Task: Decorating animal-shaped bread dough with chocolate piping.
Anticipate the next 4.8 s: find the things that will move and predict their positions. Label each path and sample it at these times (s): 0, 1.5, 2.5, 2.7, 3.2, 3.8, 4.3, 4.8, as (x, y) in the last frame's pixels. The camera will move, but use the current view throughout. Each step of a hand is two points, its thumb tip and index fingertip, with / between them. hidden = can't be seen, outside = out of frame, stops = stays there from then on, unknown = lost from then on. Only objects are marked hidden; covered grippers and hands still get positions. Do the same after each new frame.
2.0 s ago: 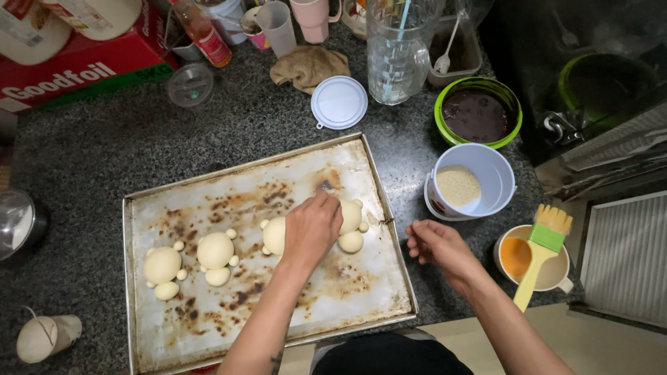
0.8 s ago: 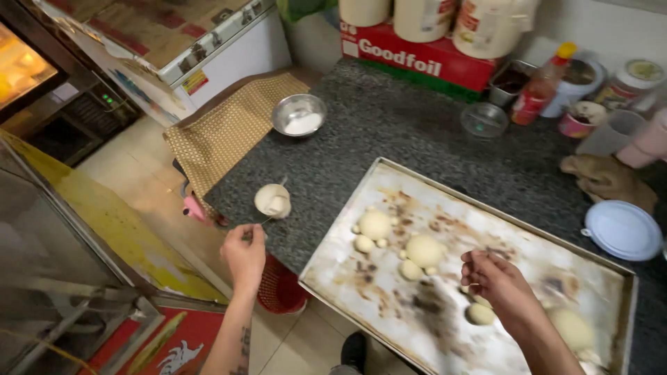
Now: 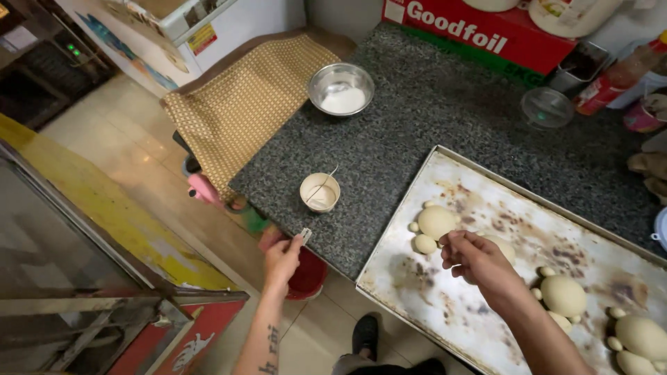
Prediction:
paper cup with wire: (320, 193) outside outside stops
left hand: (299, 239)/(299, 247) outside outside outside outside outside (645, 218)/(648, 204) outside
right hand: (455, 232)/(442, 246) outside/(633, 201) outside outside outside outside outside outside

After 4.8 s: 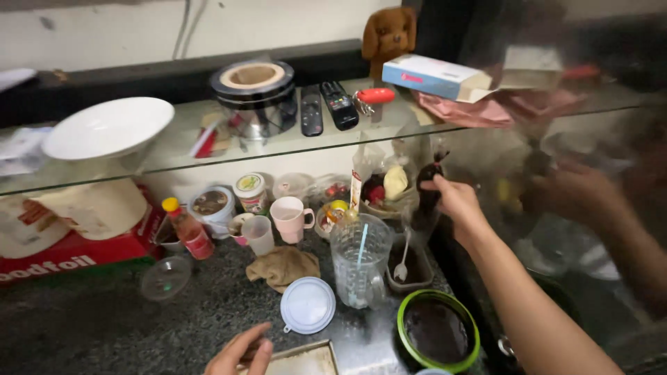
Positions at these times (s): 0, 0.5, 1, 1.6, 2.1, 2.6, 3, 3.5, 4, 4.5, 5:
chocolate piping bag: (428, 187) (252, 367) outside outside outside hidden hidden hidden hidden hidden hidden
left hand: (267, 349)/(265, 331) outside outside outside outside unknown
right hand: (439, 180)/(424, 189) outside/(246, 326) outside outside unknown

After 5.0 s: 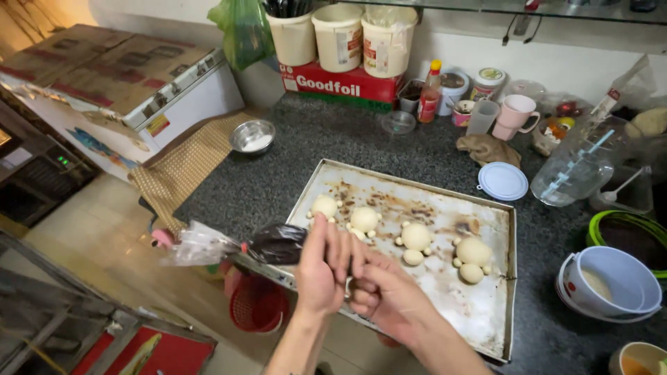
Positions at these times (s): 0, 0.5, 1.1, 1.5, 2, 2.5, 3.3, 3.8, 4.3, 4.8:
chocolate piping bag: (279, 245) (238, 237) (200, 197) (185, 206) (191, 222) (221, 250) (262, 273) stops
left hand: (316, 218)/(327, 262) (266, 200)/(284, 239) (210, 174)/(220, 217) (203, 180)/(214, 222) (200, 193)/(218, 235) (248, 219)/(261, 230) (268, 242)/(288, 252) (271, 241)/(289, 253) stops
right hand: (356, 271)/(358, 270) (314, 240)/(309, 243) (302, 231)/(298, 232) (300, 236)/(297, 231) (313, 240)/(309, 235) (297, 241)/(279, 249) (320, 262)/(309, 261) (323, 262)/(310, 266) (322, 265)/(313, 274) (325, 268)/(313, 270)

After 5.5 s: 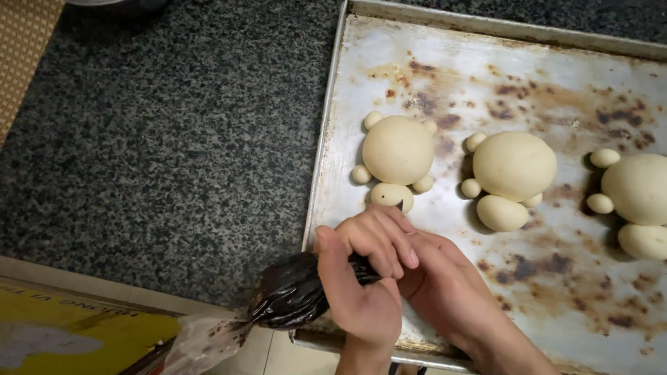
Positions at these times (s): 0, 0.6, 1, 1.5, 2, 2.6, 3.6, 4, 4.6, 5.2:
chocolate piping bag: (294, 290) (286, 291) (275, 286) (279, 276) (272, 281) (267, 290) (263, 276) (267, 269) (269, 271) (284, 255)
left hand: (321, 235)/(381, 272) (317, 240)/(377, 272) (297, 236)/(359, 278) (305, 223)/(357, 270) (295, 225)/(350, 269) (281, 235)/(343, 273) (275, 222)/(339, 263) (285, 214)/(343, 259) (282, 216)/(344, 256) (329, 201)/(381, 254)
right hand: (405, 243)/(391, 259) (408, 237)/(380, 235) (402, 240)/(368, 252) (403, 234)/(379, 260) (399, 235)/(372, 259) (393, 238)/(365, 260) (389, 242)/(358, 253) (391, 243)/(357, 247) (390, 240)/(359, 249) (406, 237)/(387, 254)

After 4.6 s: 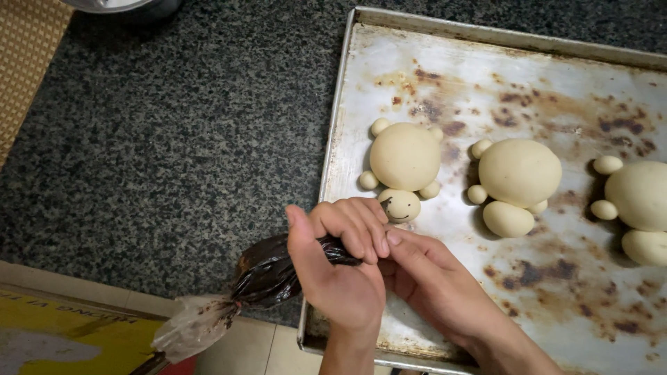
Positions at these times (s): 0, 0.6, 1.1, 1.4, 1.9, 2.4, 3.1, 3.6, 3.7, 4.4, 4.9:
chocolate piping bag: (274, 271) (290, 255) (296, 247) (294, 251) (290, 300) (390, 297) (418, 286) (418, 284) (417, 284) (418, 285) (427, 280)
left hand: (287, 216)/(349, 255) (334, 201)/(386, 253) (342, 192)/(393, 243) (336, 194)/(390, 243) (324, 254)/(403, 301) (446, 254)/(517, 291) (466, 242)/(528, 277) (465, 239)/(528, 274) (464, 240)/(526, 275) (483, 243)/(543, 281) (489, 236)/(540, 276)
right hand: (393, 240)/(363, 249) (409, 237)/(391, 254) (408, 233)/(394, 253) (407, 230)/(385, 249) (423, 262)/(393, 268) (488, 245)/(461, 251) (503, 243)/(496, 264) (500, 243)/(487, 262) (498, 245)/(490, 264) (504, 250)/(485, 262) (510, 249)/(500, 266)

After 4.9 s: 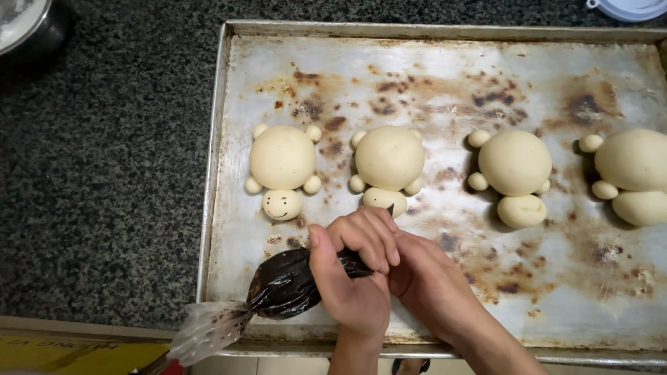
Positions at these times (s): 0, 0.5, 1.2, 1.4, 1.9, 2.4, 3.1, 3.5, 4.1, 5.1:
chocolate piping bag: (287, 282) (286, 282) (271, 286) (275, 280) (282, 270) (281, 270) (278, 275) (274, 280) (276, 268) (267, 277)
left hand: (315, 232)/(369, 265) (312, 233)/(369, 267) (292, 240)/(352, 277) (301, 230)/(355, 274) (311, 223)/(358, 269) (310, 222)/(357, 267) (302, 224)/(350, 268) (292, 230)/(347, 265) (305, 220)/(350, 268) (281, 228)/(338, 263)
right hand: (397, 239)/(385, 257) (396, 239)/(385, 259) (390, 250)/(375, 275) (396, 251)/(376, 271) (401, 250)/(383, 267) (397, 247)/(383, 269) (396, 247)/(377, 269) (394, 248)/(372, 269) (394, 242)/(377, 266) (387, 248)/(361, 258)

